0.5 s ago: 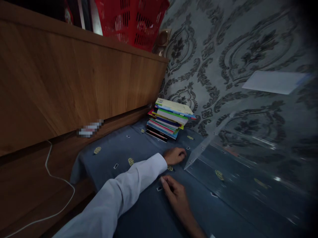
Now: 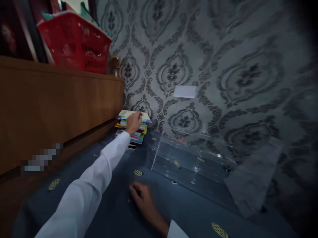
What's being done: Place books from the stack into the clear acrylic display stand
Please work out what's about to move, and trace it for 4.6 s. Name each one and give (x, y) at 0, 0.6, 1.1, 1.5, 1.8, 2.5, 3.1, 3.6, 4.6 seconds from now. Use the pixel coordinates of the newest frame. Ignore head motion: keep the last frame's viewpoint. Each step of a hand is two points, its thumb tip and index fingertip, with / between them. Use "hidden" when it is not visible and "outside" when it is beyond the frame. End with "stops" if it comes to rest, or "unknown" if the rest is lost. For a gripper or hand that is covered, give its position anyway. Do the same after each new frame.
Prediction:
cream and green paperback book: (134, 116) (134, 115) (132, 116) (132, 117) (130, 120) (127, 173) (133, 189) outside outside
left hand: (140, 117)/(143, 115) (151, 119)/(145, 117) (148, 123)/(143, 120) (140, 123)/(140, 122) (135, 126)/(137, 126) (116, 158)/(115, 151) (122, 179)/(125, 166) (176, 224)/(182, 206) (130, 173)/(132, 166)
right hand: (127, 184)/(134, 197) (129, 186)/(132, 196) (130, 184)/(134, 196) (131, 185)/(136, 196) (129, 187)/(133, 197) (146, 198)/(145, 207) (167, 208)/(163, 198) (202, 213)/(196, 202) (212, 210)/(205, 199)

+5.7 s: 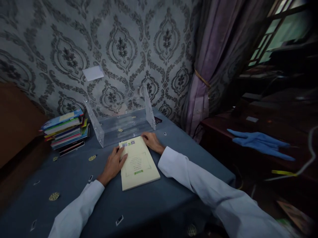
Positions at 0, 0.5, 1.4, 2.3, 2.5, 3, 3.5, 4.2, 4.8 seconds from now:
left hand: (125, 154)/(125, 148) (124, 154)/(124, 147) (123, 154)/(124, 148) (123, 153)/(124, 148) (123, 153)/(124, 147) (129, 152)/(130, 145) (142, 146)/(145, 140) (142, 145)/(144, 139) (145, 151)/(149, 148)

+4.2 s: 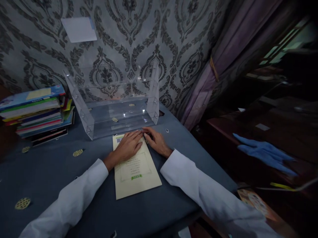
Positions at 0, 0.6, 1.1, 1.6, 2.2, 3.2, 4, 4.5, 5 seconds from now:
left hand: (142, 142)/(144, 134) (145, 150)/(149, 146) (159, 174)/(158, 163) (159, 164)/(160, 161) (138, 144)/(141, 136) (154, 190)/(165, 184) (113, 142)/(119, 137) (111, 143)/(118, 136) (112, 144)/(118, 138)
right hand: (144, 134)/(140, 128) (144, 133)/(139, 130) (144, 134)/(139, 132) (144, 132)/(140, 131) (144, 131)/(140, 130) (145, 133)/(140, 133) (135, 142)/(130, 139) (116, 171)/(108, 169) (123, 205)/(110, 198)

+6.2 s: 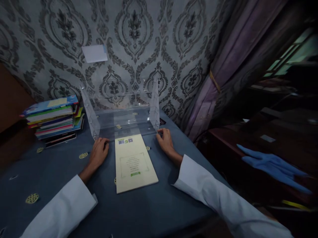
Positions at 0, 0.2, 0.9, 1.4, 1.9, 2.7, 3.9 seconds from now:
left hand: (108, 144)/(111, 143) (106, 144)/(108, 144) (118, 146)/(121, 143) (130, 144)/(133, 139) (139, 142)/(143, 138) (142, 151)/(148, 146) (151, 187)/(161, 181)
right hand: (157, 134)/(156, 132) (155, 135)/(153, 133) (150, 142)/(146, 141) (148, 144)/(143, 141) (148, 143)/(143, 139) (149, 143)/(143, 140) (148, 144)/(143, 143)

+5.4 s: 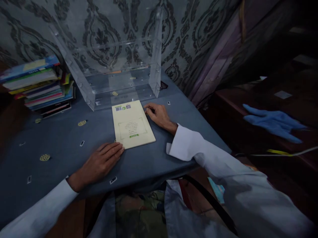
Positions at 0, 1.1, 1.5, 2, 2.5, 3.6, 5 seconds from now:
left hand: (117, 157)/(128, 148) (116, 157)/(123, 149) (116, 155)/(125, 147) (116, 120)/(118, 113) (131, 113)/(132, 107) (136, 114)/(139, 107) (142, 146)/(149, 131)
right hand: (147, 109)/(143, 109) (119, 121)/(112, 115) (132, 112)/(127, 107) (136, 112)/(132, 105) (136, 111)/(131, 104) (140, 120)/(136, 111) (151, 149)/(144, 134)

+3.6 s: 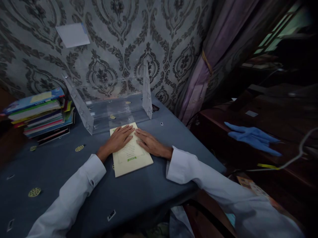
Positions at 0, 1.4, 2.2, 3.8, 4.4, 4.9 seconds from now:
cream and green paperback book: (130, 149) (130, 149) (129, 149) (116, 132) (130, 156) (130, 150)
left hand: (132, 136)/(135, 129) (140, 169)/(145, 153) (119, 149)/(117, 139) (72, 115)/(101, 116) (114, 149)/(117, 147) (116, 144)/(118, 142)
right hand: (137, 142)/(132, 133) (149, 173)/(141, 156) (143, 155)/(138, 145) (136, 125)/(131, 120) (146, 156)/(139, 151) (141, 146)/(137, 140)

